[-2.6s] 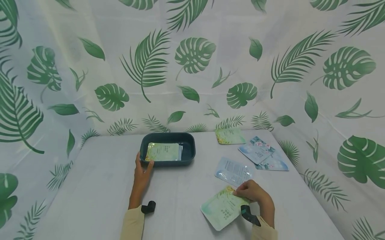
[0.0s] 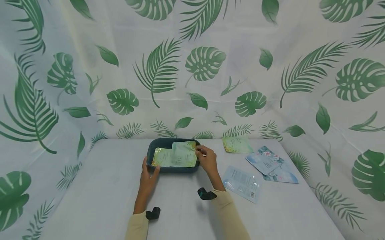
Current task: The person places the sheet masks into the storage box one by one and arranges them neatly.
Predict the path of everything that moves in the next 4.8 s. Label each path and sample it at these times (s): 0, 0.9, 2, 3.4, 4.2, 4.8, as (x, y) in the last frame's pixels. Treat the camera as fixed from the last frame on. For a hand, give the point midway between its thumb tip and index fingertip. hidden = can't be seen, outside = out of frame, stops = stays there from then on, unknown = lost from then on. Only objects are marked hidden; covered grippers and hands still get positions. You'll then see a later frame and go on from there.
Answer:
green sheet mask packet with yellow flowers: (184, 154) (167, 153) (168, 156) (167, 159) stops
right hand: (202, 149) (187, 151) (195, 156) (250, 181) (260, 185) (258, 169)

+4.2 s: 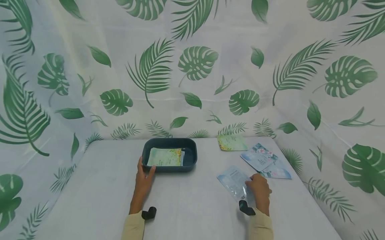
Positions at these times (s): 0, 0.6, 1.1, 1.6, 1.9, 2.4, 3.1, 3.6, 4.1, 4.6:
pale blue sheet mask packet with printed text: (236, 184) (235, 174) (231, 175) (222, 162) (206, 153) (186, 153) (179, 154) (175, 155) (168, 156) (164, 156)
right hand: (255, 182) (252, 166) (248, 168) (239, 154) (223, 145) (199, 140) (195, 151) (194, 152) (187, 156) (184, 157)

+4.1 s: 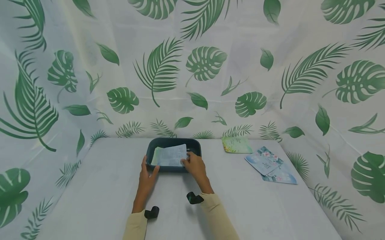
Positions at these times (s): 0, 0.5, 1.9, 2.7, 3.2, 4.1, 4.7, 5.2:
right hand: (191, 156) (188, 158) (190, 157) (191, 158) (190, 158) (231, 176) (245, 186) (265, 174)

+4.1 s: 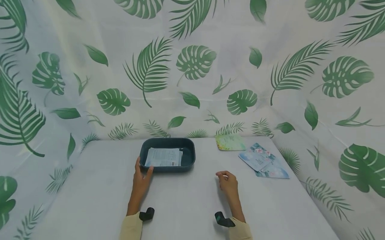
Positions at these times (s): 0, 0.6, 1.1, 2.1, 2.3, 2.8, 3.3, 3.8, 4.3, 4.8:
blue floral sheet mask packet: (256, 157) (256, 157) (256, 157) (259, 161) (262, 163) (264, 165) (244, 154) (203, 145) (177, 150) (165, 153)
right hand: (224, 173) (239, 183) (258, 170) (274, 175) (277, 178) (274, 174) (257, 164) (221, 152) (197, 150) (183, 149)

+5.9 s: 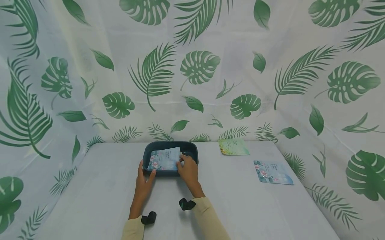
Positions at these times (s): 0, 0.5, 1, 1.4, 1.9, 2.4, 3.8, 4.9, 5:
blue floral sheet mask packet: (273, 173) (273, 173) (273, 173) (273, 173) (271, 166) (272, 165) (270, 186) (242, 200) (241, 201)
right hand: (185, 159) (197, 155) (253, 169) (290, 181) (297, 181) (294, 183) (278, 180) (248, 192) (250, 194)

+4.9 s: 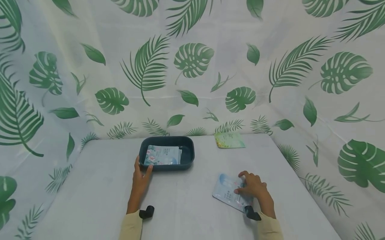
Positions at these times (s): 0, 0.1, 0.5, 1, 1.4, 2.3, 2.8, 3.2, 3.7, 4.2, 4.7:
blue floral sheet mask packet: (233, 193) (233, 193) (233, 198) (230, 188) (228, 180) (184, 150) (172, 154) (163, 155) stops
right hand: (243, 184) (245, 187) (248, 192) unknown

